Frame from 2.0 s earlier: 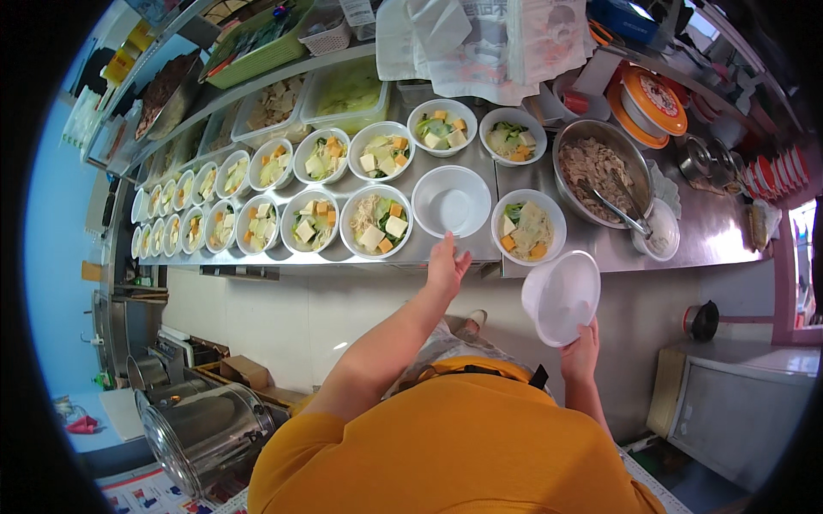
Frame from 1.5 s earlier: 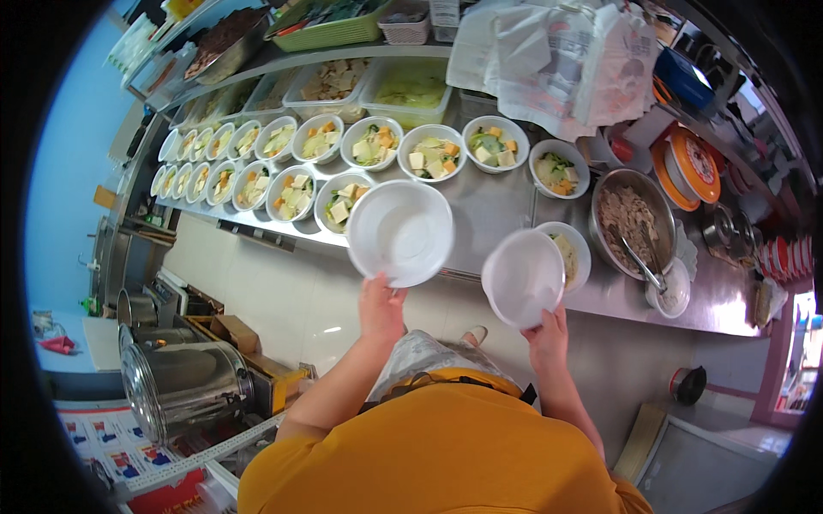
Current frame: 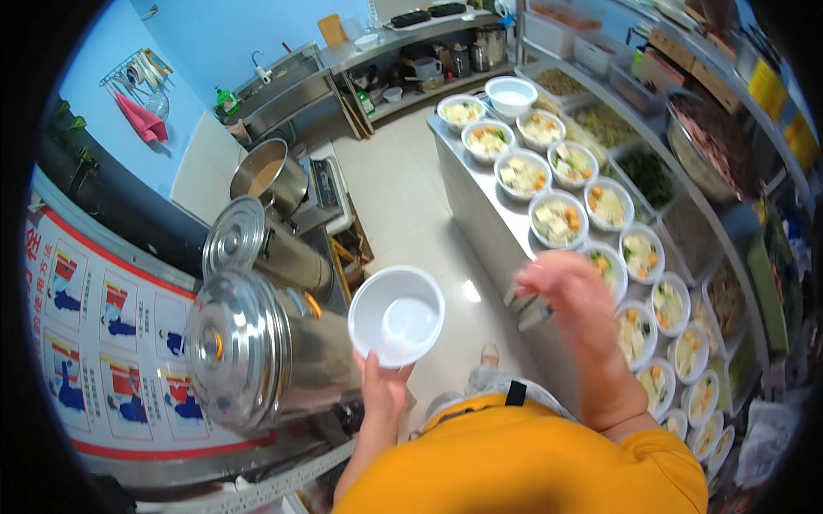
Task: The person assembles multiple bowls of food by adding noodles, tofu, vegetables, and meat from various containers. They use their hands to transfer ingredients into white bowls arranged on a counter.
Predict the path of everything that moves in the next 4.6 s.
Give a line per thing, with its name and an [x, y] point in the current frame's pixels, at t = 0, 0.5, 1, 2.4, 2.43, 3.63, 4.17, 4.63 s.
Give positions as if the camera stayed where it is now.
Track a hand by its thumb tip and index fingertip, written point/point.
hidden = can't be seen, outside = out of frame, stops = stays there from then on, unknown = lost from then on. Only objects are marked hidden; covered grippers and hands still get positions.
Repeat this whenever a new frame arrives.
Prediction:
white plastic bowl: [396, 316] [352, 210] [408, 113] [508, 95] stops
large white plastic bowl: [511, 95] [511, 95] [517, 100] [525, 157] [528, 163] [696, 354] [701, 387] [714, 390]
left hand: [372, 349]/[364, 330] [330, 220]/[328, 216] [382, 107]/[384, 105] [504, 118]/[517, 141] [510, 130]/[521, 161] [677, 333]/[671, 338] [680, 383]/[672, 380] [694, 382]/[689, 383]
right hand: [547, 291]/[526, 282] [504, 127]/[505, 138] [520, 114]/[524, 123] [503, 201]/[522, 216] [506, 206]/[526, 221] [732, 388]/[737, 386] [707, 381]/[714, 362] [718, 377]/[716, 369]

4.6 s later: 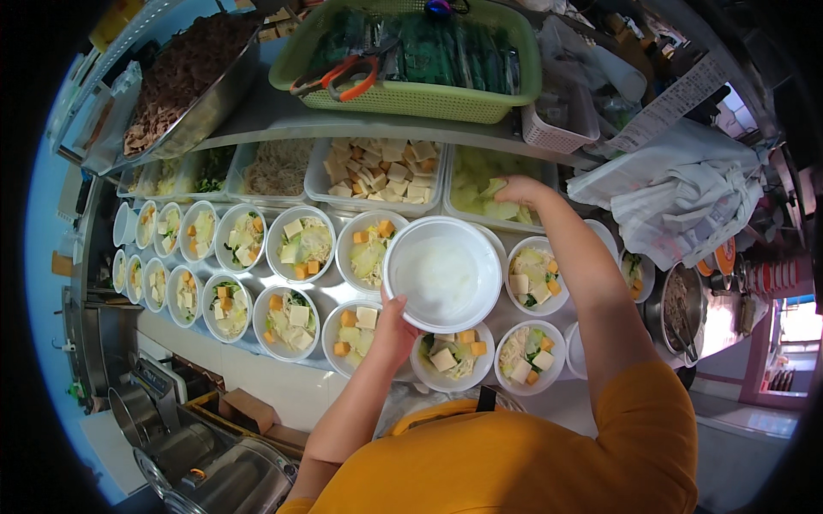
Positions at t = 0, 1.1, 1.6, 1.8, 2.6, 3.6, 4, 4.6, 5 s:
large white plastic bowl: [442, 274] [482, 257] [465, 266] [429, 297] [197, 411] [109, 360] [97, 315] [97, 278] [95, 273]
handful of pale green vegetable slices: [494, 194] [464, 268] [462, 270] [423, 298] [199, 415] [109, 359] [97, 312] [98, 278] [96, 273]
left hand: [400, 294]/[418, 281] [444, 272]/[442, 252] [424, 288]/[425, 267] [387, 328]/[393, 303] [196, 444]/[203, 422] [105, 380]/[110, 367] [89, 332]/[97, 322] [86, 291]/[96, 284] [84, 284]/[94, 278]
right hand: [494, 199]/[488, 192] [477, 278]/[457, 263] [503, 202]/[491, 199] [514, 186]/[506, 180] [294, 255]/[291, 239] [132, 190]/[131, 184] [146, 180]/[152, 165] [146, 191]/[151, 179] [138, 162]/[150, 154]

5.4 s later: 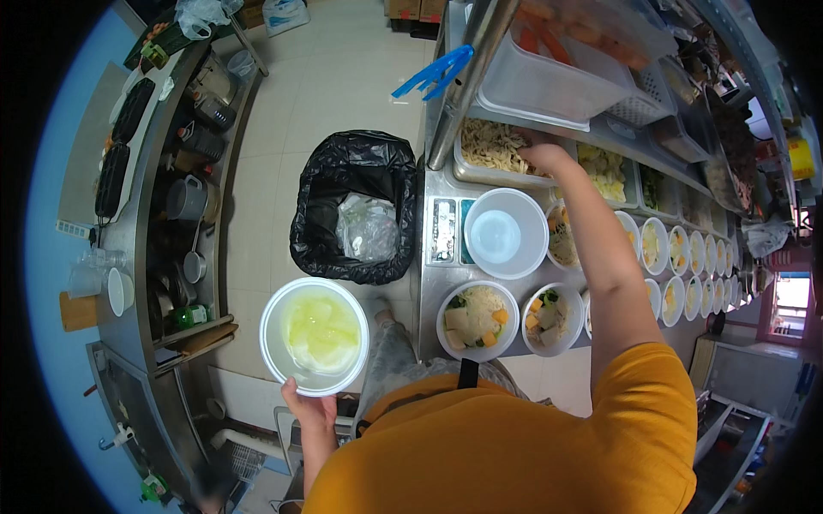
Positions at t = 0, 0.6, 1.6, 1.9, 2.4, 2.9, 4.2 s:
large white plastic bowl: [316, 339] [315, 337] [317, 341] [321, 336] [321, 334] [327, 326] [324, 338]
handful of noodles: hidden hidden hidden [520, 159] [540, 157] [529, 221] [499, 233]
right hand: [517, 153]/[523, 137] [521, 150]/[531, 129] [521, 134]/[530, 115] [511, 161]/[516, 127] [547, 144]/[538, 145] [530, 212]/[526, 198] [532, 148]/[536, 151]

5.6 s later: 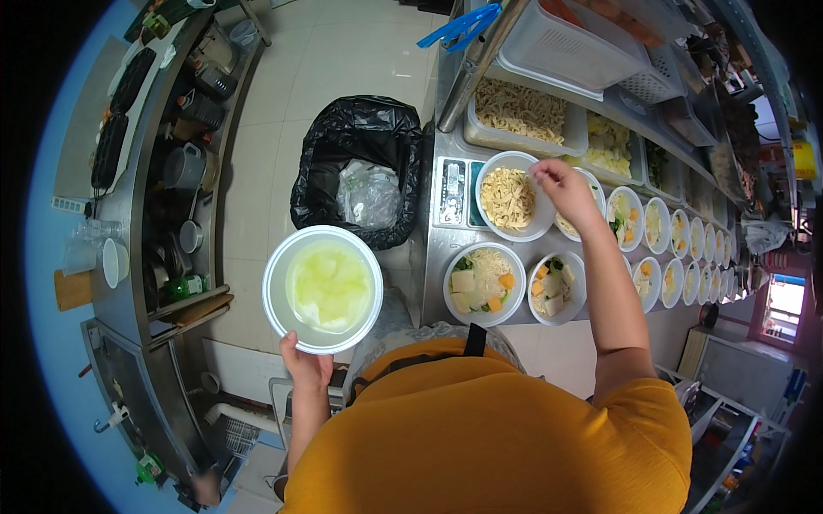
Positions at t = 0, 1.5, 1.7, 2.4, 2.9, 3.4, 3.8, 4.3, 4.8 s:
few noodle strands: hidden hidden [548, 135] [545, 173] hidden hidden hidden hidden hidden
few noodle strands: hidden hidden hidden hidden hidden hidden [546, 132] [563, 130] hidden
left hand: [290, 331]/[304, 300] [290, 336]/[302, 306] [288, 347]/[299, 316] [290, 327]/[305, 297] [288, 328]/[303, 299] [282, 330]/[298, 301] [283, 343]/[297, 312] [283, 321]/[300, 292] [279, 308]/[300, 281]
right hand: [540, 176]/[535, 171] [551, 131]/[550, 118] [546, 148]/[547, 138] [560, 169]/[560, 161] [509, 233]/[509, 219] [561, 131]/[562, 122] [547, 134]/[547, 128] [587, 124]/[584, 120] [551, 190]/[552, 172]

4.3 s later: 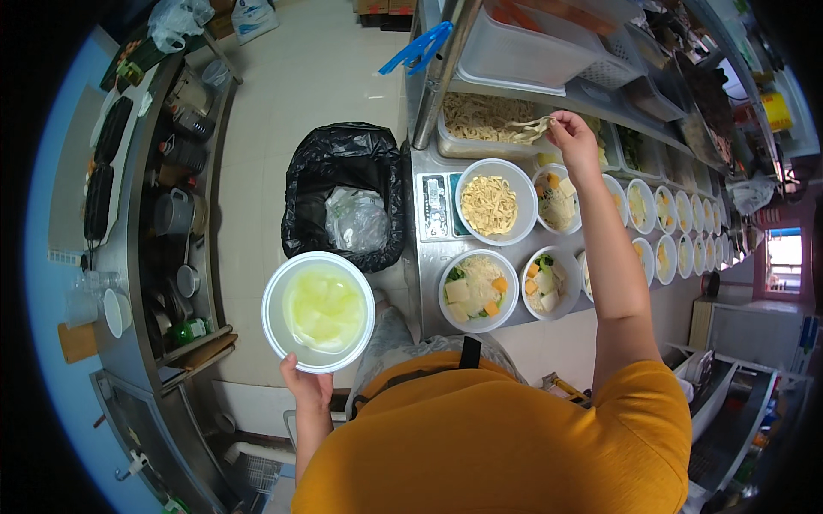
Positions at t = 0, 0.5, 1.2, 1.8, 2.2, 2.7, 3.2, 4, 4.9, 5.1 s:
large white plastic bowl: [318, 312] [317, 304] [356, 303] [395, 361] [398, 352] [376, 348] [363, 336] [360, 341] [359, 338] [355, 336]
handful of pale green vegetable slices: [324, 310] [324, 303] [364, 300] [400, 355] [404, 343] [383, 338] [371, 327] [365, 335] [364, 334] [360, 330]
handful of chopped cabbage: hidden hidden hidden hidden [570, 140] [582, 146] [595, 148] [496, 221] stops
left hand: [290, 352]/[302, 323] [284, 340]/[301, 313] [335, 348]/[340, 315] [407, 406]/[390, 373] [405, 399]/[391, 366] [374, 397]/[366, 365] [355, 386]/[350, 352] [348, 391]/[346, 356] [346, 387]/[344, 352] [342, 384]/[341, 349]
right hand: [553, 120]/[550, 117] [527, 190]/[526, 173] [496, 218]/[498, 219] [567, 125]/[572, 108] [562, 126]/[572, 103] [581, 133]/[582, 115] [602, 133]/[603, 125] [494, 213]/[487, 202] [505, 192]/[504, 187] [510, 194]/[506, 188]

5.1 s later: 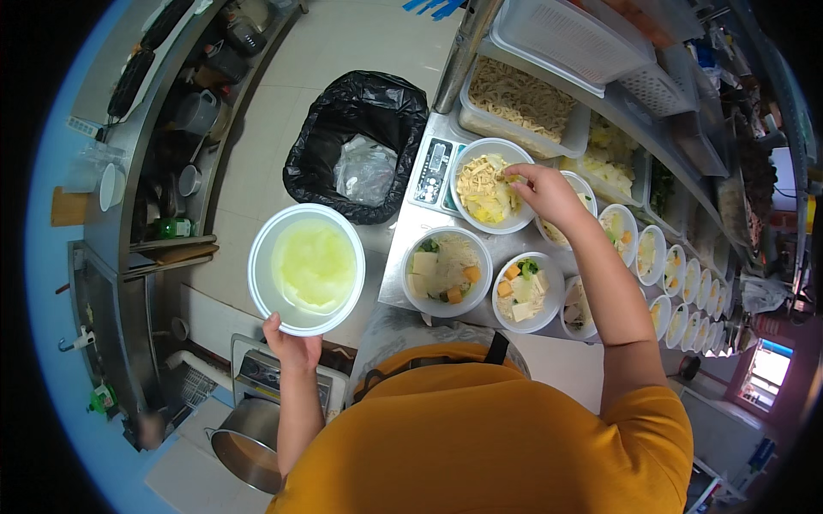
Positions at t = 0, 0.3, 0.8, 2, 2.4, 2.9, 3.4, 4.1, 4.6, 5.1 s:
large white plastic bowl: [306, 270] [307, 264] [312, 256] [397, 320] [412, 326] [412, 319] [407, 321] [339, 304] [320, 285] [322, 280]
handful of pale green vegetable slices: [312, 266] [312, 262] [319, 254] [404, 313] [415, 318] [417, 311] [416, 317] [346, 301] [326, 280] [329, 277]
handful of leafy greens: hidden hidden hidden [633, 194] [628, 191] [659, 200] [666, 205] [486, 187] [472, 183] [475, 179]
left hand: [273, 312]/[288, 279] [271, 304]/[290, 273] [272, 292]/[292, 262] [396, 379]/[379, 331] [416, 386]/[395, 339] [412, 379]/[395, 334] [399, 378]/[391, 334] [318, 355]/[325, 315] [291, 332]/[302, 296] [292, 325]/[303, 290]
right hand: [515, 182]/[514, 175] [516, 180]/[507, 169] [505, 188]/[507, 181] [634, 193]/[640, 177] [627, 200]/[626, 183] [672, 201]/[669, 195] [679, 208]/[680, 204] [505, 170]/[501, 169] [493, 185]/[484, 174] [471, 190]/[467, 180]

